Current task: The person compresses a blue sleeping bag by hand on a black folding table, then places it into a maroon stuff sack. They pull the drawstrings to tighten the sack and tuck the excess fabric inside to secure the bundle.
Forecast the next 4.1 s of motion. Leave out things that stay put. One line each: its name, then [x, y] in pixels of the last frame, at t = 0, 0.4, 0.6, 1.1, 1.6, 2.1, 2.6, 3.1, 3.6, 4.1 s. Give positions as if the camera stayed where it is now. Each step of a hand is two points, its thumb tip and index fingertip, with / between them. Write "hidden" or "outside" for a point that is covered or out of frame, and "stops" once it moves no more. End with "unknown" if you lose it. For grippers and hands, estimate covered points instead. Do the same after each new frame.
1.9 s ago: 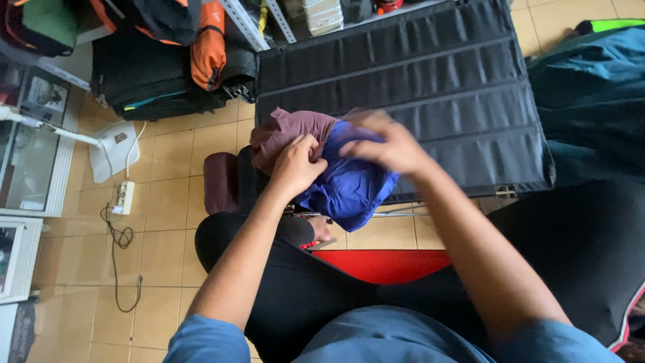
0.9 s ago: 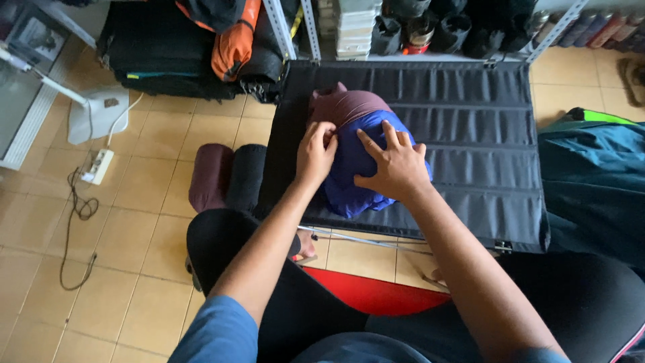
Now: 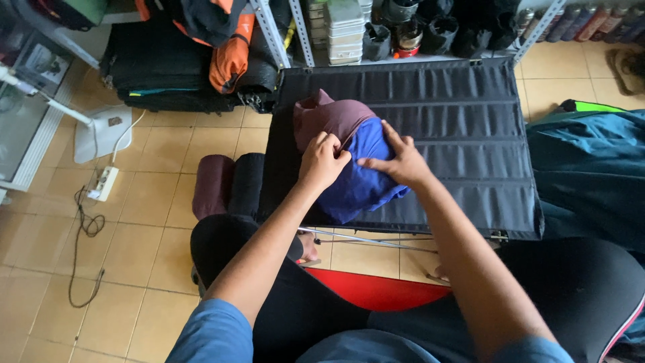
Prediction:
blue sleeping bag: [363, 173] [357, 176] [355, 179] [361, 182] [364, 157] [375, 151] [387, 156] [390, 164] [386, 172] [392, 174]
maroon stuff sack: [331, 121] [330, 120] [333, 121] [325, 131] [334, 110] [344, 111] [352, 106] [344, 117] [342, 119] [342, 126]
left hand: [343, 153]/[336, 151] [352, 136]/[345, 136] [364, 141]/[354, 146] [348, 165]/[342, 164] [330, 163]/[326, 164] [336, 157]/[333, 156] [349, 145]/[348, 138] [353, 170]/[350, 169] [351, 154]/[347, 145] [351, 169]/[348, 158]
right hand: [363, 165]/[385, 123] [348, 173]/[370, 133] [350, 176]/[368, 138] [371, 176]/[390, 149] [359, 181]/[370, 130] [353, 185]/[368, 146] [358, 184]/[366, 144] [350, 199]/[357, 164] [352, 188]/[360, 154] [349, 196]/[361, 171]

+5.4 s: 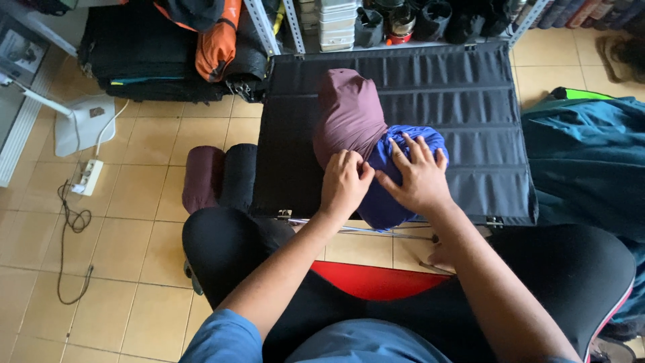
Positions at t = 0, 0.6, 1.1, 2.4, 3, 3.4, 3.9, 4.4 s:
blue sleeping bag: [403, 173] [389, 177] [376, 193] [387, 156] [377, 162] [380, 155] [383, 150] [381, 150]
maroon stuff sack: [349, 116] [334, 117] [321, 132] [320, 122] [321, 124] [319, 118] stops
left hand: [363, 165]/[359, 166] [346, 160]/[343, 161] [355, 183]/[345, 183] [354, 160]/[347, 158] [344, 166]/[346, 155] [349, 157]/[345, 154] [348, 157]/[347, 152] [344, 158]/[342, 154]
right hand: [376, 182]/[389, 143] [351, 210]/[357, 178] [370, 178]/[386, 150] [357, 181]/[360, 166] [369, 175]/[372, 137] [365, 161]/[371, 124] [360, 158]/[370, 125] [354, 171]/[355, 146]

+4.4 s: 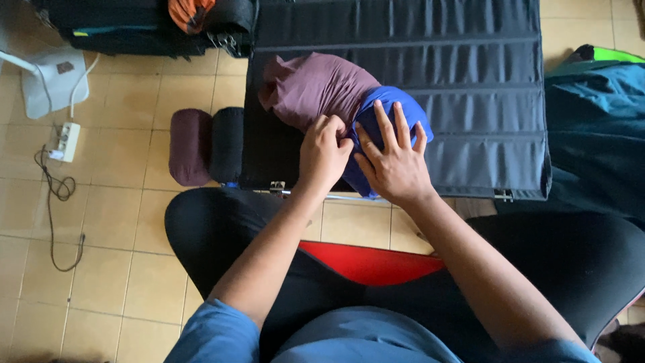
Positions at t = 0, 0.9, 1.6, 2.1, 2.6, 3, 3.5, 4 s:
blue sleeping bag: [388, 131] [375, 118] [377, 133] [377, 131] [371, 140] [376, 143] [370, 123] [352, 137]
maroon stuff sack: [317, 91] [319, 70] [323, 83] [323, 80] [325, 82] [319, 90] [340, 51] [339, 62]
left hand: [344, 138]/[342, 134] [338, 137]/[334, 136] [325, 134]/[318, 123] [334, 140]/[331, 130] [342, 105]/[344, 103] [348, 134]/[345, 126] [331, 127]/[327, 117] [326, 115]/[329, 101]
right hand: [356, 156]/[358, 125] [370, 144]/[371, 86] [345, 160]/[347, 121] [351, 153]/[355, 117] [362, 156]/[372, 120] [352, 148]/[360, 126] [362, 131]/[394, 65] [346, 151]/[359, 103]

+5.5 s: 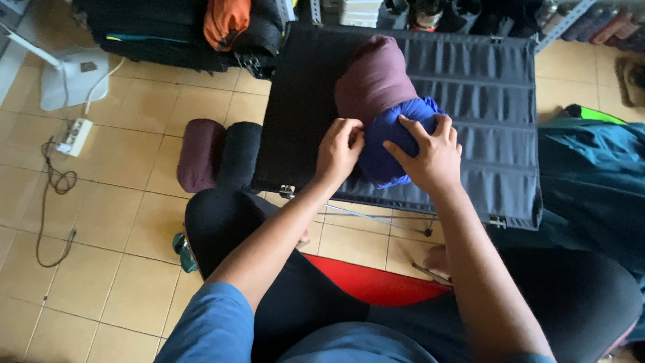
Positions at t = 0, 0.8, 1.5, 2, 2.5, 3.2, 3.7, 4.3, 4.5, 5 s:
blue sleeping bag: [398, 141] [406, 136] [393, 157] [386, 159] [401, 142] [408, 162] [402, 162] [404, 161] [398, 166] [407, 143]
maroon stuff sack: [374, 81] [359, 91] [359, 91] [351, 95] [363, 81] [370, 95] [357, 98] [354, 102] [348, 104] [365, 85]
left hand: [359, 134]/[359, 127] [365, 161]/[361, 156] [355, 153]/[353, 147] [350, 165]/[349, 158] [350, 154]/[351, 148] [369, 163]/[370, 156] [364, 168]/[362, 163] [370, 176]/[368, 171] [366, 174]/[365, 167] [365, 157]/[362, 150]
right hand: [387, 148]/[402, 120] [379, 151]/[385, 130] [365, 195]/[370, 156] [383, 157]/[412, 117] [381, 177]/[380, 140] [373, 195]/[383, 166] [387, 188]/[403, 140] [365, 190]/[376, 168] [387, 179]/[394, 156] [390, 174]/[408, 127]

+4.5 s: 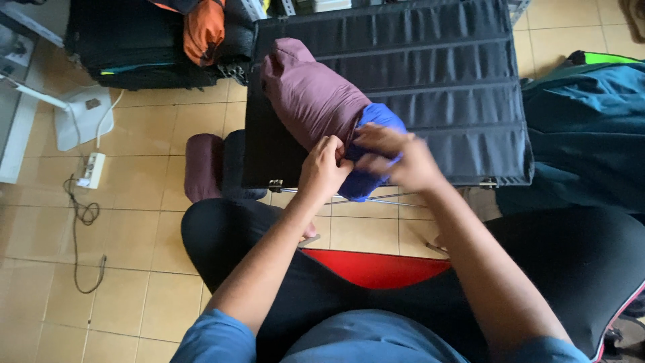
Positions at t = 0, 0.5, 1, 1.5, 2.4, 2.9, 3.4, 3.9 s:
blue sleeping bag: [371, 149] [375, 124] [375, 142] [369, 138] [376, 130] [351, 145] [366, 147] [361, 145]
maroon stuff sack: [312, 96] [329, 73] [329, 90] [326, 90] [318, 84] [309, 91] [310, 98] [296, 99]
left hand: [343, 162]/[341, 155] [343, 145]/[339, 139] [341, 147]/[335, 136] [333, 145]/[331, 139] [336, 148]/[332, 142] [331, 132]/[327, 128] [337, 143]/[335, 141] [335, 140]/[336, 125]
right hand: [362, 164]/[366, 140] [366, 158]/[373, 108] [354, 169]/[350, 135] [345, 169]/[349, 135] [342, 152]/[345, 131] [343, 151]/[349, 115] [341, 152]/[347, 129] [366, 141]/[385, 107]

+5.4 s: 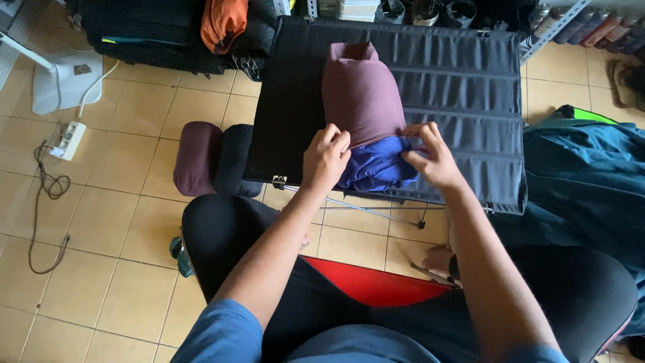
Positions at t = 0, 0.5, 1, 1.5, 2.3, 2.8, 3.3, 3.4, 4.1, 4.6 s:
blue sleeping bag: [378, 163] [378, 170] [402, 171] [410, 166] [409, 172] [405, 169] [411, 183] [416, 187] [425, 207] [410, 189]
maroon stuff sack: [362, 98] [372, 101] [412, 102] [416, 95] [403, 102] [404, 101] [413, 118] [419, 124] [425, 135] [426, 126]
left hand: [343, 150]/[341, 150] [349, 152]/[354, 153] [374, 143]/[382, 143] [382, 154]/[382, 141] [376, 157]/[371, 159] [378, 157]/[374, 154] [393, 173]/[389, 167] [397, 176]/[393, 173] [404, 188]/[396, 184] [384, 161]/[389, 158]
right hand: [400, 156]/[403, 133] [394, 161]/[401, 144] [431, 156]/[434, 147] [440, 163]/[439, 143] [444, 167]/[440, 179] [424, 191]/[410, 200] [426, 209]/[419, 212] [425, 215]/[418, 218] [428, 251]/[421, 261] [431, 192]/[442, 163]

